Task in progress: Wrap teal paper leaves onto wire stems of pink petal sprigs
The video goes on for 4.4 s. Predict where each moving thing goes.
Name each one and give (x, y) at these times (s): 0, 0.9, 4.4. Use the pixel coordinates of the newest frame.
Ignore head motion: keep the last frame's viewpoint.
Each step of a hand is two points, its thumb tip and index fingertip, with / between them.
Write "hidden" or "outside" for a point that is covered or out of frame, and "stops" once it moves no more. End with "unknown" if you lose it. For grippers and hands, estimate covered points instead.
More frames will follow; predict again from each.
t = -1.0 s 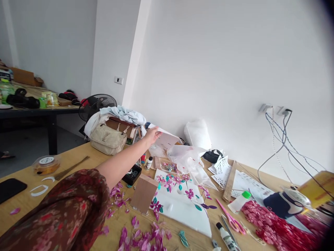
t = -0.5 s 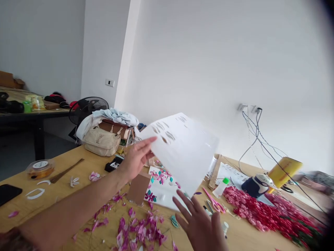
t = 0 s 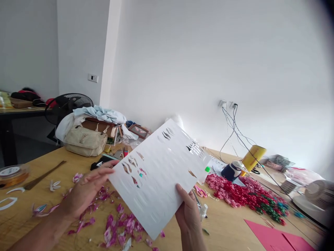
white die-cut leaf sheet: (158, 176) (142, 201) (143, 203)
left hand: (110, 173)/(114, 168) (130, 159)/(137, 158) unknown
right hand: (178, 184)/(179, 175) (177, 201)/(173, 192) (180, 184)/(176, 177)

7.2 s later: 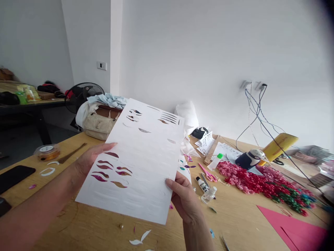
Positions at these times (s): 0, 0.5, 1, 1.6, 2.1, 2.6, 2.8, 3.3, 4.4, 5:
white die-cut leaf sheet: (137, 160) (138, 150) (140, 147) (143, 147) (146, 152) (160, 152) (163, 152) (166, 146) (170, 146) (172, 138)
left hand: (119, 149)/(128, 153) (115, 139)/(125, 144) (119, 138)/(133, 145) (122, 136)/(136, 143) (127, 138)/(138, 146) (130, 150)/(139, 149) (131, 155)/(137, 150) (130, 151)/(130, 151) (123, 139)/(131, 142) (138, 139)/(142, 141)
right hand: (167, 180)/(162, 172) (166, 184)/(160, 171) (165, 184)/(160, 170) (165, 181)/(162, 168) (168, 176)/(166, 165) (179, 169)/(179, 159) (181, 168)/(183, 158) (181, 168)/(183, 158) (183, 166)/(186, 157) (184, 163)/(184, 156)

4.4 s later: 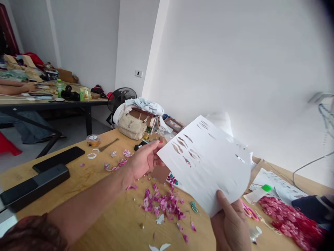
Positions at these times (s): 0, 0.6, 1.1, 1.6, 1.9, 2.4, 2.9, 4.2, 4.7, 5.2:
white die-cut leaf sheet: (207, 162) (211, 153) (190, 175) (187, 177) (182, 179) (184, 177) (184, 178) (182, 177) (187, 181) (194, 185)
left hand: (161, 144)/(166, 149) (174, 147)/(176, 149) (173, 151)/(177, 151) (174, 152)/(181, 157) (171, 150)/(179, 160) (169, 147)/(173, 150) (167, 150)/(171, 146) (164, 148)/(168, 141) (163, 151)/(167, 149) (166, 158)/(170, 151)
right hand: (220, 189)/(224, 179) (224, 185)/(222, 176) (216, 184)/(211, 176) (216, 185)/(213, 178) (213, 185)/(210, 177) (211, 184)/(205, 175) (210, 184)/(203, 174) (210, 184)/(205, 172) (234, 197)/(239, 195) (172, 186)/(165, 177)

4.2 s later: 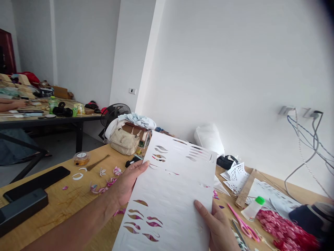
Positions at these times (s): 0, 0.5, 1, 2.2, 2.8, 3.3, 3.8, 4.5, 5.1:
white die-cut leaf sheet: (170, 194) (173, 198) (181, 202) (159, 222) (158, 223) (155, 227) (155, 229) (157, 230) (151, 225)
white paper leaf cutouts: hidden hidden hidden hidden hidden hidden hidden (168, 206) (185, 211)
left hand: (151, 163)/(155, 156) (150, 166)/(154, 164) (153, 173)/(158, 166) (149, 175)/(159, 184) (149, 184)/(158, 192) (151, 191)/(159, 194) (152, 192)/(161, 198) (155, 193)/(164, 197) (152, 188)/(161, 193)
right hand: (198, 199)/(194, 186) (218, 212)/(222, 209) (158, 205)/(150, 195) (198, 205)/(191, 190) (184, 223)/(176, 211) (171, 217)/(164, 203) (171, 215)/(165, 206) (175, 216)/(169, 209) (190, 216)/(184, 219)

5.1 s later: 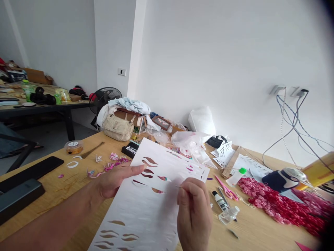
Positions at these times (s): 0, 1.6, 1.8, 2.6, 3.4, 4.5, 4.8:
white paper leaf cutouts: (179, 186) hidden hidden hidden hidden (202, 180) (175, 182)
left hand: (147, 169)/(156, 173) (132, 155)/(146, 164) unknown
right hand: (184, 190)/(178, 192) (198, 178)/(193, 179) (191, 179)/(183, 176) (190, 179)/(190, 175) (188, 178)/(191, 179) (211, 177)/(210, 177) (182, 193)/(193, 175)

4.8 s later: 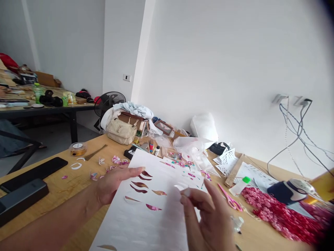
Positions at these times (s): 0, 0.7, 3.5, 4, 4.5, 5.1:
white die-cut leaf sheet: (151, 211) (150, 214) (167, 117) (162, 133) (162, 139) (164, 145)
white paper leaf cutouts: (180, 188) (167, 188) hidden hidden (189, 217) outside
left hand: (145, 170)/(153, 179) (146, 173)/(155, 181) (158, 123)/(159, 121) (163, 129)/(163, 130) (157, 125)/(158, 126) (165, 219)/(169, 222)
right hand: (187, 199)/(198, 182) (168, 191)/(162, 188) unknown

